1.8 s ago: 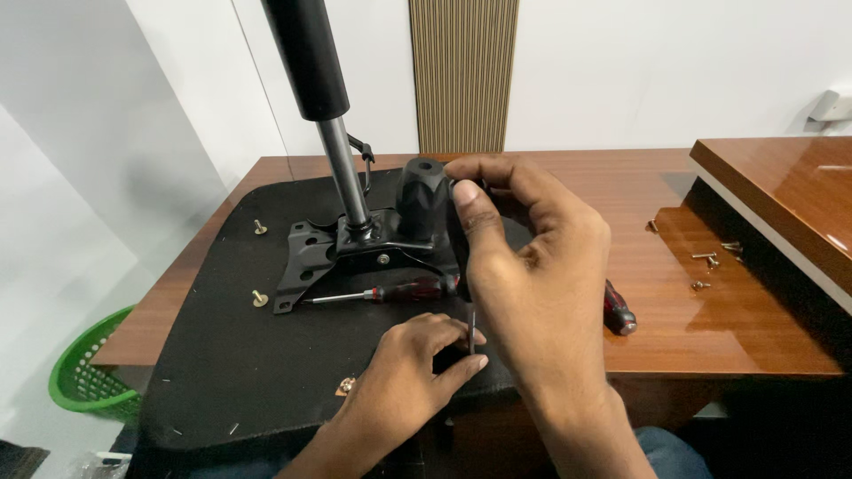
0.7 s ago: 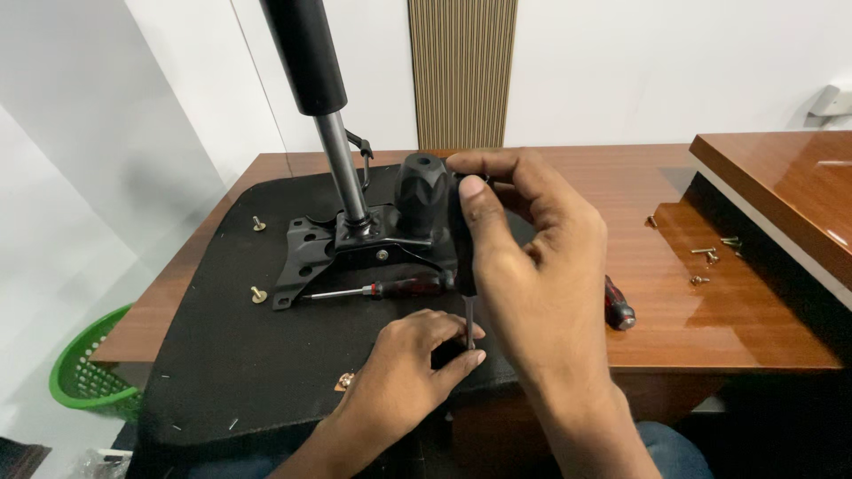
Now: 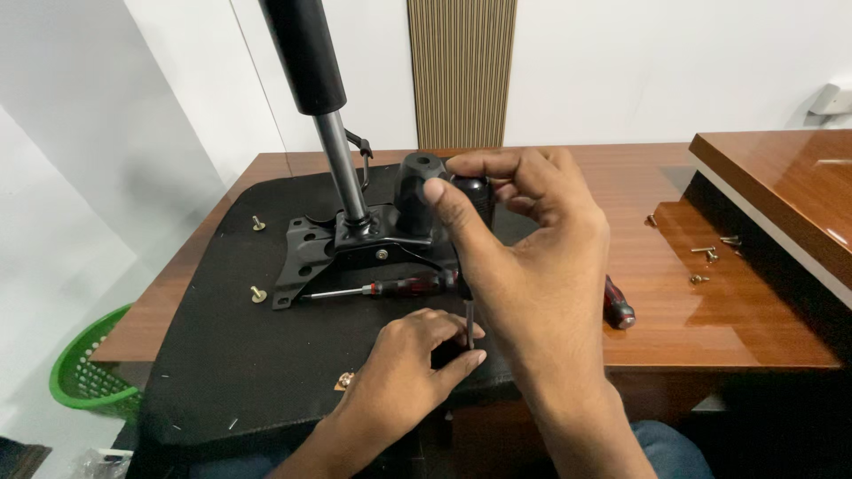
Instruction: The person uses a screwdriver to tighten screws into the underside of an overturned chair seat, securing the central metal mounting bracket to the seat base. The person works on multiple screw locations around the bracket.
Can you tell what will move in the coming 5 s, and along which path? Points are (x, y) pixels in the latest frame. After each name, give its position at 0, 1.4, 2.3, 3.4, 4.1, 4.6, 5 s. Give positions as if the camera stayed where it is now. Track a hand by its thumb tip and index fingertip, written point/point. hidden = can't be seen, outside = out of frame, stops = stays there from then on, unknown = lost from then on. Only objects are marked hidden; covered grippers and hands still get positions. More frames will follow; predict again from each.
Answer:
left hand: (480, 362)/(474, 335) (478, 365)/(470, 345) (483, 356)/(477, 336) (483, 354)/(475, 333) (490, 342)/(470, 350) (491, 342)/(467, 355) (489, 350)/(473, 358)

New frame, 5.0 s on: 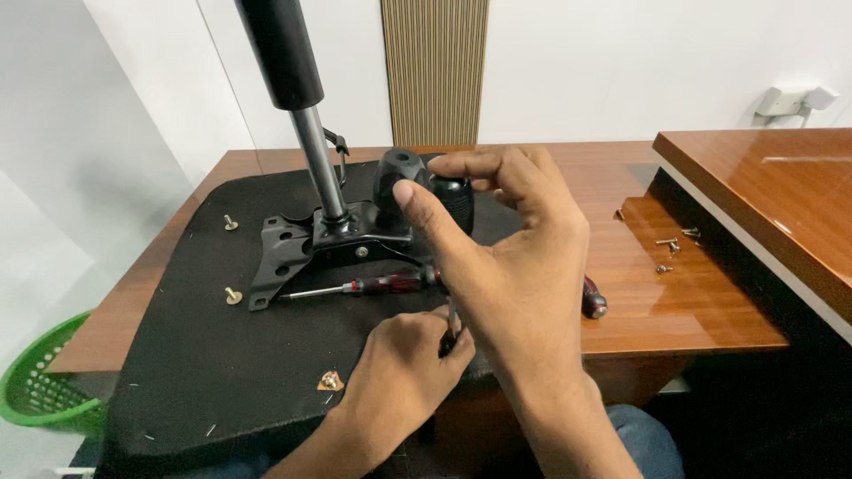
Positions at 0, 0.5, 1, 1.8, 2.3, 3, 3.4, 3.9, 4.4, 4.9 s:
left hand: (470, 343)/(454, 352) (462, 353)/(443, 356) (465, 351)/(449, 344) (467, 346)/(446, 344) (465, 349)/(445, 333) (463, 355)/(461, 333) (466, 349)/(460, 330) (465, 353)/(459, 337) (465, 354)/(459, 337) (462, 356)/(462, 329)
right hand: (412, 192)/(441, 176) (413, 189)/(431, 168) (422, 191)/(443, 172) (454, 190)/(446, 175) (451, 191)/(439, 177) (428, 190)/(446, 166) (417, 191)/(433, 170) (420, 183)/(447, 164) (412, 187)/(427, 172) (435, 183)/(445, 159)

